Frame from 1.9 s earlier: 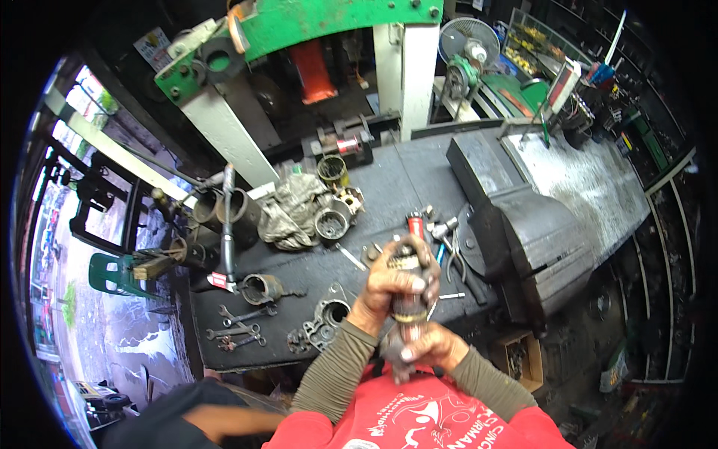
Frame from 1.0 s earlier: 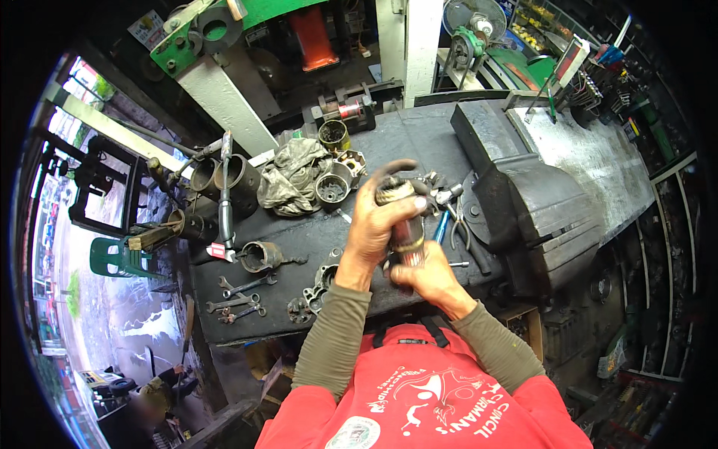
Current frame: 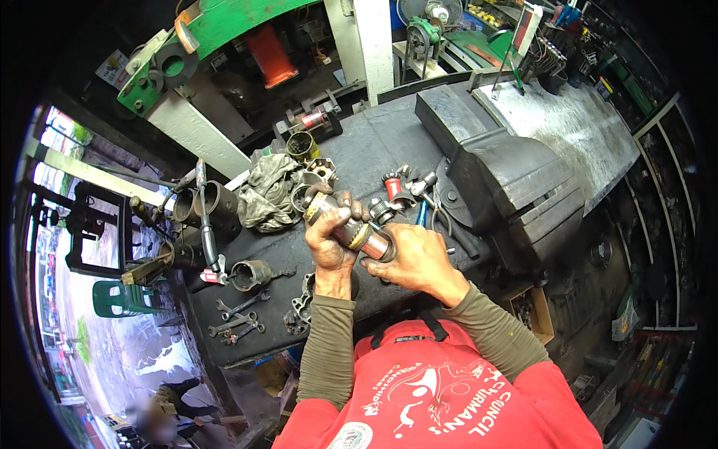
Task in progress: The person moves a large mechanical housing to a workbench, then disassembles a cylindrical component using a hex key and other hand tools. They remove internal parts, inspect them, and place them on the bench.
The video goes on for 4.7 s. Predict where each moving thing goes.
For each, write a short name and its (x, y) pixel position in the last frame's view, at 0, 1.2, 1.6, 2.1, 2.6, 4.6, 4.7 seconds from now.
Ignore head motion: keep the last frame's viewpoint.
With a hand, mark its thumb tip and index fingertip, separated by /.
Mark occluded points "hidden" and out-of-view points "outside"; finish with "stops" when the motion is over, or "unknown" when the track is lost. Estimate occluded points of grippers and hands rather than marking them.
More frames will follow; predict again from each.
motor armature with copper commutator: (349, 228) (383, 268) (315, 234) (293, 309) (308, 314) (316, 283) (317, 283)
short hacksaw blade: (322, 228) (322, 228) (322, 228) (322, 228) (325, 226) (326, 296) (324, 296)
dark curled sandpaper strip: hidden (384, 324) (400, 213) (411, 154) (393, 138) stops
left hand: (340, 213)/(329, 186) (386, 284)/(393, 238) (298, 208)/(297, 209) (262, 292)/(267, 282) (278, 293)/(283, 286) (305, 255)/(292, 261) (305, 254)/(291, 260)
right hand: (369, 268)/(390, 241) (383, 325)/(365, 304) (380, 240)/(394, 208) (389, 169)/(403, 155) (341, 232)/(348, 229) (366, 315)/(358, 302) (366, 313)/(359, 302)

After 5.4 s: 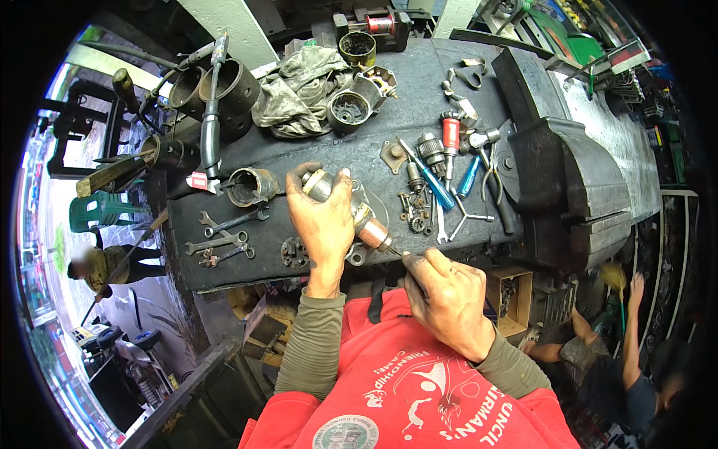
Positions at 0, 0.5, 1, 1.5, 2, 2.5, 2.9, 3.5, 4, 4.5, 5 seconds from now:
motor armature with copper commutator: (350, 209) (351, 209) (352, 209) (353, 208) (354, 209) (354, 208) (355, 209) (355, 212) (357, 211) (358, 211) (366, 219)
short hacksaw blade: (396, 251) (394, 243) (400, 251) (396, 245) (400, 251) (396, 245) (401, 250) (401, 250) (396, 242) (404, 249) (413, 254)
left hand: (345, 173)/(319, 169) (334, 176)/(322, 162) (341, 175)/(324, 161) (352, 173)/(329, 156) (353, 175)/(332, 158) (356, 175)/(330, 153) (352, 174)/(335, 168) (354, 181)/(339, 183) (361, 178)/(340, 183) (357, 172)/(337, 182) (352, 172)/(338, 180)
right hand: (412, 279)/(409, 259) (405, 271)/(414, 270) (415, 279)/(418, 268) (411, 268)/(418, 263) (418, 279)/(418, 262) (414, 271)/(421, 267) (416, 277)/(420, 267) (420, 278)/(420, 260) (413, 270)/(415, 259) (418, 277)/(417, 258) (428, 283)/(429, 266)

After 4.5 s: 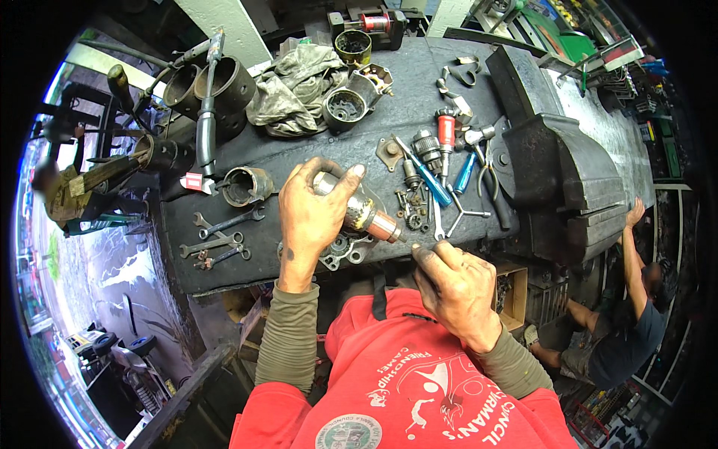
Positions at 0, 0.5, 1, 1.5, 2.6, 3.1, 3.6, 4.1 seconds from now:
motor armature with copper commutator: (357, 209) (364, 217) stops
short hacksaw blade: (407, 244) (417, 251) (420, 254) (412, 247) (418, 251) (420, 248) (421, 251) (409, 246)
left hand: (355, 169)/(335, 179) (350, 170)/(335, 178) (360, 177)/(342, 180) (361, 180)/(339, 181) (364, 180)/(348, 179) stops
right hand: (419, 273)/(418, 254) (429, 279)/(430, 262) (434, 280)/(431, 260) (424, 273)/(428, 265) (433, 282)/(433, 261) (430, 277)/(430, 254) (436, 284)/(430, 259) (422, 279)/(421, 262)

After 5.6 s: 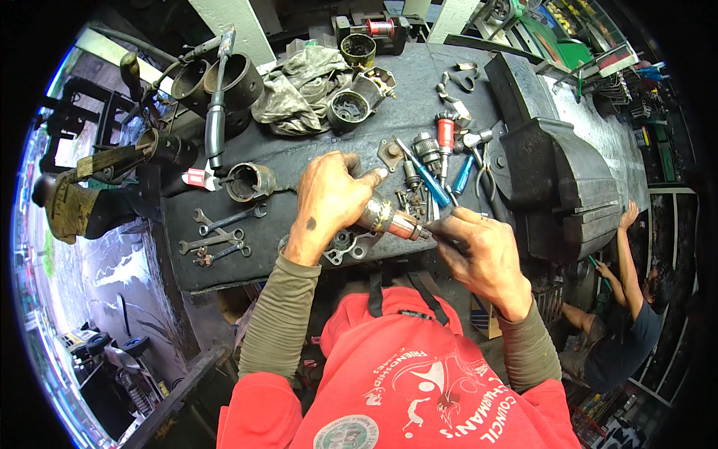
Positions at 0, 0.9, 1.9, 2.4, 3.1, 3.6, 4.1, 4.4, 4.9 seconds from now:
short hacksaw blade: (426, 228) (429, 236) (429, 240) (433, 236) (421, 231) (432, 241) (439, 241) (430, 240) (439, 242)
left hand: (382, 176)/(344, 163) (382, 179)/(344, 164) (384, 176)/(348, 166) (383, 169)/(351, 175) (389, 164)/(352, 173) stops
right hand: (444, 246)/(442, 233) (444, 256)/(442, 241) (445, 273)/(445, 253) (446, 265)/(442, 245) (436, 262)/(432, 239) (447, 266)/(442, 248) (449, 269)/(447, 250) (442, 268)/(439, 249) (446, 257)/(447, 240)

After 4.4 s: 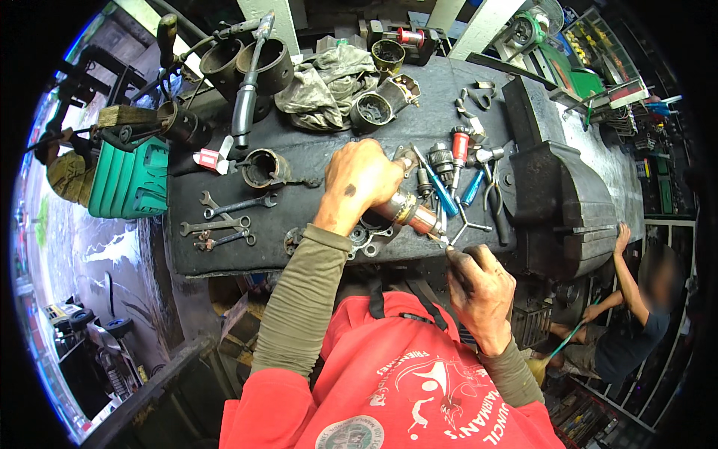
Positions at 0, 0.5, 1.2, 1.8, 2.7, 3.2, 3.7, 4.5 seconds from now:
motor armature with copper commutator: (395, 205) (394, 204) (399, 204) (364, 191) (350, 182) (352, 183) (359, 175) (381, 178)
short hacksaw blade: (442, 245) (451, 247) (481, 231) (455, 235) (415, 246) (427, 251) (429, 250) (428, 241)
left hand: (407, 165)/(371, 170) (407, 164)/(368, 171) (397, 170)/(378, 175) (328, 146)/(340, 118) (329, 152)/(321, 94) (325, 153)/(323, 95) (333, 145)/(329, 88) (368, 150)/(353, 95)
right hand: (451, 273)/(451, 254) (456, 262)/(459, 246) (456, 232)/(444, 252) (454, 263)/(433, 254) (441, 305)/(435, 257) (450, 300)/(449, 261) (457, 297)/(455, 263) (449, 291)/(450, 250)

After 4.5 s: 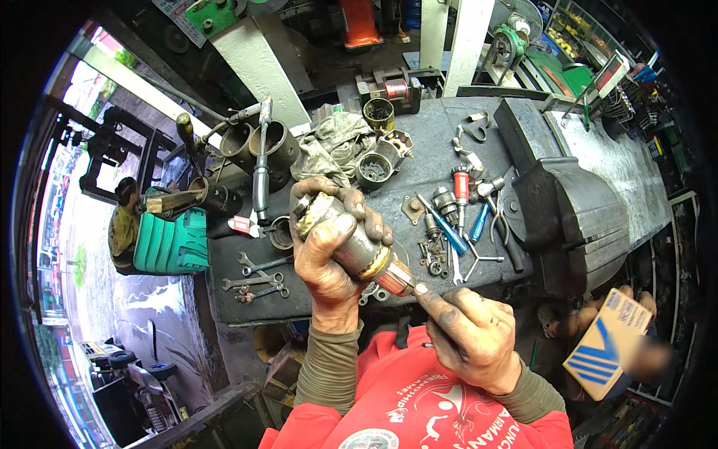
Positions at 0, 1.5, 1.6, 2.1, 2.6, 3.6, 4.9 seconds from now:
motor armature with copper commutator: (352, 242) (364, 247) (364, 242) (360, 241) (363, 237) (329, 272) (344, 243)
short hacksaw blade: (408, 284) (416, 288) (419, 285) (420, 293) (424, 288) (504, 224) hidden
left hand: (337, 225)/(324, 181) (356, 207)/(336, 184) (354, 202)/(336, 182) (347, 200)/(328, 184) (348, 201)/(332, 180) (336, 254)/(330, 242) (335, 284)/(325, 274)
right hand: (436, 324)/(423, 290) (444, 327)/(432, 299) (449, 321)/(434, 296) (443, 328)/(431, 298) (448, 323)/(438, 295) (499, 252)/(507, 231) (438, 234)/(448, 214)

